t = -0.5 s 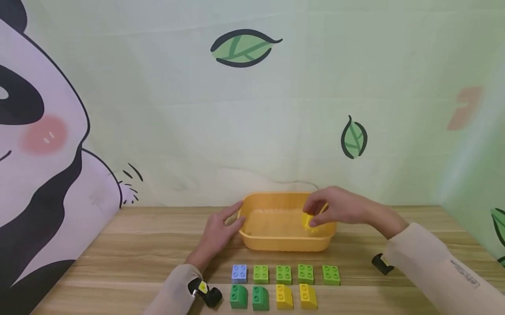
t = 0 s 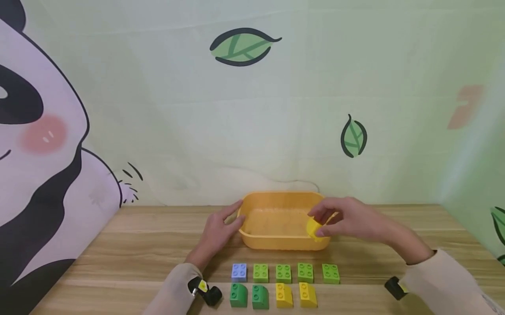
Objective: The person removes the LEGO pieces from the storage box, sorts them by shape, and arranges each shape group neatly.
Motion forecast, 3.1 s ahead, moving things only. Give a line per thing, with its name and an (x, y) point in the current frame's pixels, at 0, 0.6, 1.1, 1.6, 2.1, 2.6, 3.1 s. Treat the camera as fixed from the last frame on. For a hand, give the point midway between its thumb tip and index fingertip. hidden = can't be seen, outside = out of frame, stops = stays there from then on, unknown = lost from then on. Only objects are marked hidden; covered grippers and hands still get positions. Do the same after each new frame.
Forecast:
yellow sloped LEGO brick: (314, 229) (329, 253) (339, 275) (342, 284) (345, 301) (346, 302) (349, 302)
right hand: (305, 220) (318, 241) (325, 264) (331, 276) (335, 295) stops

